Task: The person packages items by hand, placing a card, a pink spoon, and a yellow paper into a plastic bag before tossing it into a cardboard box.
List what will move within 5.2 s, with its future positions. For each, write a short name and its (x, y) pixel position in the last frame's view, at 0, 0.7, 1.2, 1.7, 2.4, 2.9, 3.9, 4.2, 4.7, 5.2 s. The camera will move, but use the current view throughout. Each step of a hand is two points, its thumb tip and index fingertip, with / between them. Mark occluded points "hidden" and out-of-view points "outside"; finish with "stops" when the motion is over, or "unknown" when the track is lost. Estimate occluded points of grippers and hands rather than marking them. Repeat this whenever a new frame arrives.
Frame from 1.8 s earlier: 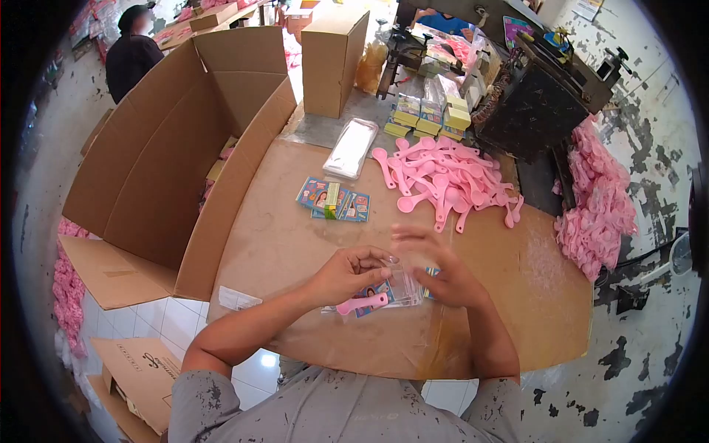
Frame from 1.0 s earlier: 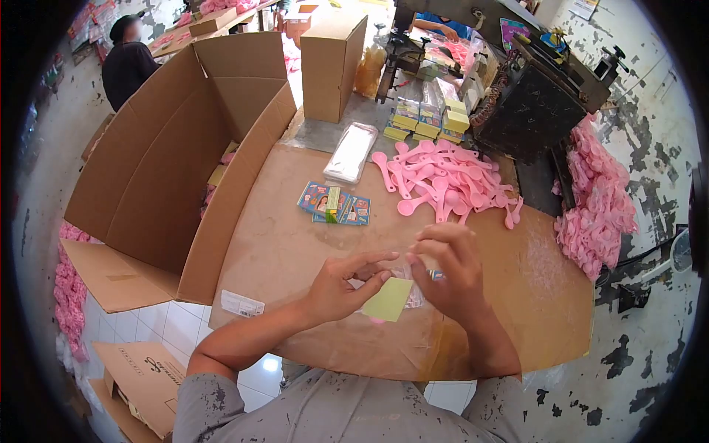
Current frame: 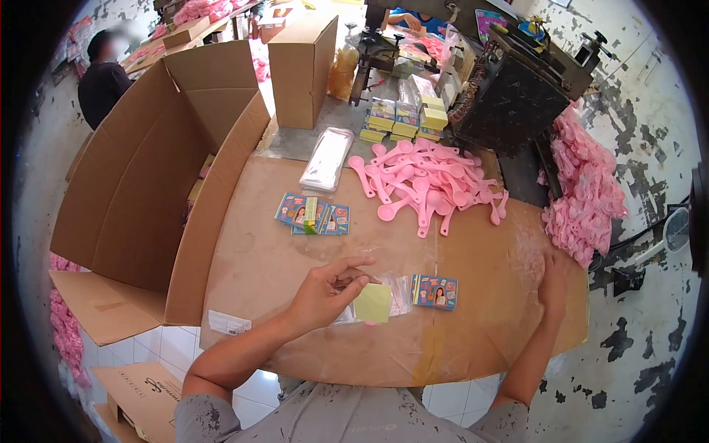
clear bag packed with card and pink spoon: (372, 300) (376, 296) (379, 296) (382, 294) (212, 155) hidden hidden hidden hidden hidden
blue picture card with yellow back: (439, 292) (439, 292) (439, 292) (439, 292) (439, 292) (442, 288) (440, 289) (447, 286) (418, 281) (389, 284)
clear plastic bag: hidden hidden hidden hidden (358, 299) (367, 297) (375, 297) (374, 297) (362, 304) (374, 299)
left hand: (365, 282)/(373, 261) (367, 278)/(374, 269) (362, 281)/(373, 271) (367, 281)/(375, 271) (261, 204)/(273, 187) (363, 285)/(364, 274) (368, 287)/(369, 280) (367, 294)/(367, 289) (370, 285)/(370, 262) (377, 294)/(381, 265)
right hand: (544, 264)/(544, 247) (397, 286)/(395, 273) (407, 280)/(398, 276) (404, 279)/(398, 264) (447, 272)/(448, 253) (451, 280)/(451, 268) (452, 282)/(452, 275) (458, 276)/(458, 270) (427, 278)/(427, 266) (409, 282)/(411, 266)

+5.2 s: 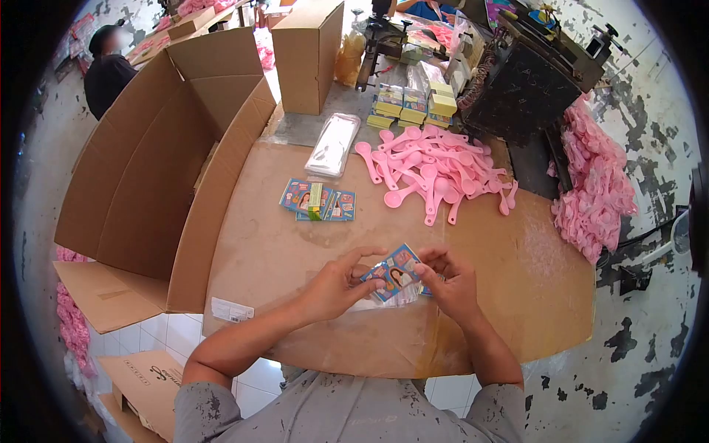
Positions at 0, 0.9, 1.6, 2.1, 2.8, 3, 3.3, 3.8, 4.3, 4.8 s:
blue picture card with yellow back: (393, 272) (363, 298) (365, 297) (361, 309) (353, 320) (355, 320) (349, 327) (358, 324) (367, 319) (366, 308)
clear plastic bag: (378, 288) (364, 295) (363, 297) (363, 307) (367, 308) (367, 306) (362, 315) (377, 287) (370, 309) (368, 301)
pink plastic spoon: hidden (440, 198) (432, 250) (415, 274) (389, 280) (359, 303) (356, 313) (389, 285) hidden hidden
left hand: (381, 283)/(386, 253) (375, 282)/(382, 265) (377, 277)/(387, 260) (378, 284)/(391, 273) (381, 285)/(389, 279) (379, 284)/(393, 274) (376, 294)/(396, 276) (379, 295)/(389, 260) (372, 289)/(378, 255) (370, 273)/(383, 250)
right hand: (414, 271)/(417, 255) (450, 205)/(450, 189) (432, 256)/(431, 249) (421, 279)/(428, 277) (418, 264)/(396, 230) (419, 278)/(386, 244) (399, 299)/(390, 288) (401, 278)/(401, 266) (387, 273)/(384, 257) (537, 299)/(535, 296)

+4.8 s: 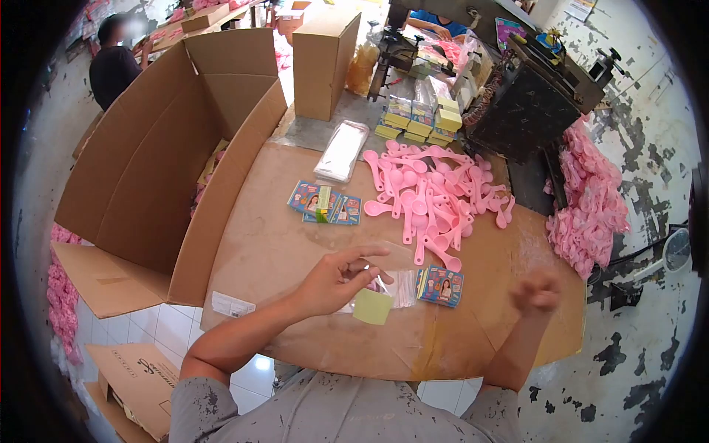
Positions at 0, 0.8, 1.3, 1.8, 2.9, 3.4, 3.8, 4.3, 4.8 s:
blue picture card with yellow back: (372, 307) (378, 302) (383, 296) (385, 297) (386, 291) (322, 193) hidden hidden hidden
clear plastic bag: (373, 300) (379, 296) (383, 291) (385, 293) (386, 288) (322, 193) hidden hidden hidden
blue picture card with yellow back: (443, 287) (443, 287) (443, 287) (443, 287) (443, 287) (443, 287) (452, 284) (458, 278) (440, 273)
left hand: (376, 274)/(389, 253) (378, 274)/(387, 259) (379, 275)/(384, 265) (374, 271)/(384, 262) (374, 272)/(382, 259) (309, 211)/(315, 193) (370, 275)/(374, 254) (368, 281)/(372, 270) (380, 285)/(380, 270)
right hand: (532, 303)/(530, 301) (399, 291)/(396, 275) (402, 278)/(399, 269) (411, 277)/(405, 269) (406, 290)/(405, 267) (436, 278)/(439, 257) (453, 288)/(457, 271) (449, 289)/(451, 275) (432, 284)/(427, 275)

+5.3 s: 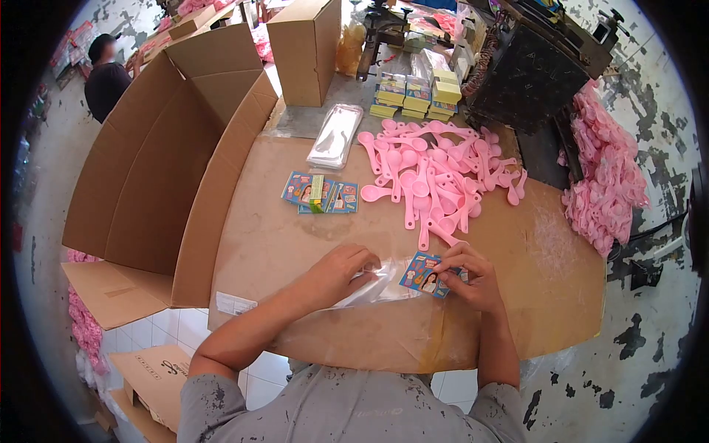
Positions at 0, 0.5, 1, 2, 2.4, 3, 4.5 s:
blue picture card with yellow back: (429, 275) (399, 292) (424, 265) (418, 268) (394, 275) (375, 275) (386, 297)
clear plastic bag: (371, 285) (365, 277) (360, 290) (356, 290) (375, 289) (364, 285) (376, 293)
pink plastic spoon: (448, 237) (448, 237) (448, 237) hidden hidden (436, 234) (376, 311)
left hand: (374, 280)/(376, 265) (367, 259)/(370, 252) (372, 267)/(378, 252) (372, 269)/(379, 253) (379, 287)/(390, 264) (376, 270)/(385, 247) (378, 275)/(388, 255)
right hand: (440, 276)/(438, 269) (413, 294)/(405, 288) (438, 264)/(438, 248) (432, 264)/(426, 244) (415, 262)/(415, 251) (443, 242)/(439, 221) (403, 291)/(399, 283)

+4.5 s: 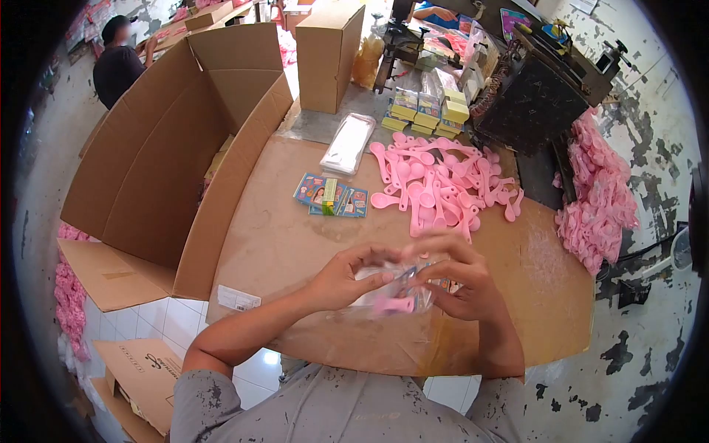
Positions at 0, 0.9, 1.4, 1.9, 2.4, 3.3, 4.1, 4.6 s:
blue picture card with yellow back: (399, 295) (398, 297) (385, 302) (382, 295) (387, 290) (397, 282) (398, 281) (382, 248)
clear plastic bag: (393, 288) (397, 285) (385, 293) (385, 284) (389, 286) (397, 280) (398, 282) (382, 248)
pink plastic spoon: (394, 303) hidden hidden hidden (373, 310) hidden (388, 308) (395, 285)
left hand: (389, 275)/(399, 257) (388, 278)/(403, 264) (383, 280)/(392, 246) (383, 270)/(393, 242) (384, 268)/(391, 256) (382, 267)/(389, 257) (379, 263)/(386, 258) (365, 256)/(372, 236)
right hand: (418, 287)/(416, 278) (411, 271)/(410, 258) (395, 269)/(397, 251) (542, 254)/(539, 254) (551, 269)/(555, 249) (415, 269)/(412, 260) (417, 269)/(414, 252) (431, 272)/(428, 255)

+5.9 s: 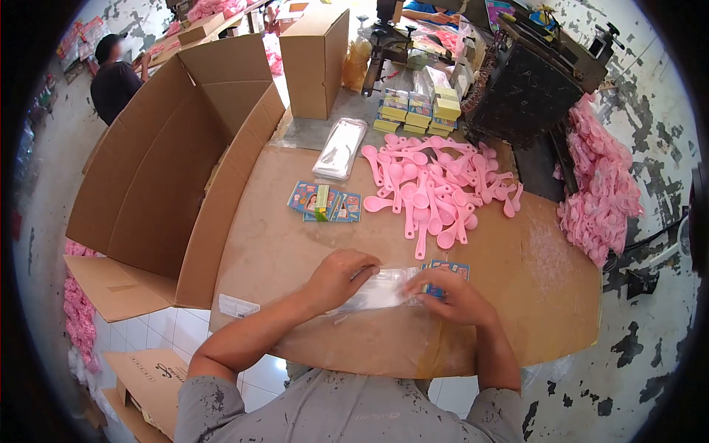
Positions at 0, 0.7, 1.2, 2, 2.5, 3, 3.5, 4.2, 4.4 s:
blue picture card with yellow back: (448, 276) (410, 269) (370, 280) (368, 283) (366, 294) (354, 303) (351, 306) hidden hidden
pink plastic spoon: hidden hidden hidden (430, 260) (421, 260) (400, 271) (401, 276) (396, 288) (388, 282)
left hand: (372, 269)/(377, 263) (375, 273)/(380, 249) (374, 273)/(381, 245) (376, 271)/(383, 256) (379, 281)/(390, 269) (376, 274)/(386, 264) (380, 278)/(388, 273) (371, 284)/(387, 256) (377, 294)/(395, 267)
right hand: (421, 299)/(417, 291) (425, 264)/(425, 249) (399, 279)/(400, 268) (463, 241)/(460, 232) (450, 240)/(447, 231) (425, 267)/(434, 255) (423, 264)/(426, 254) (411, 280)/(405, 275) (402, 280)/(403, 270)

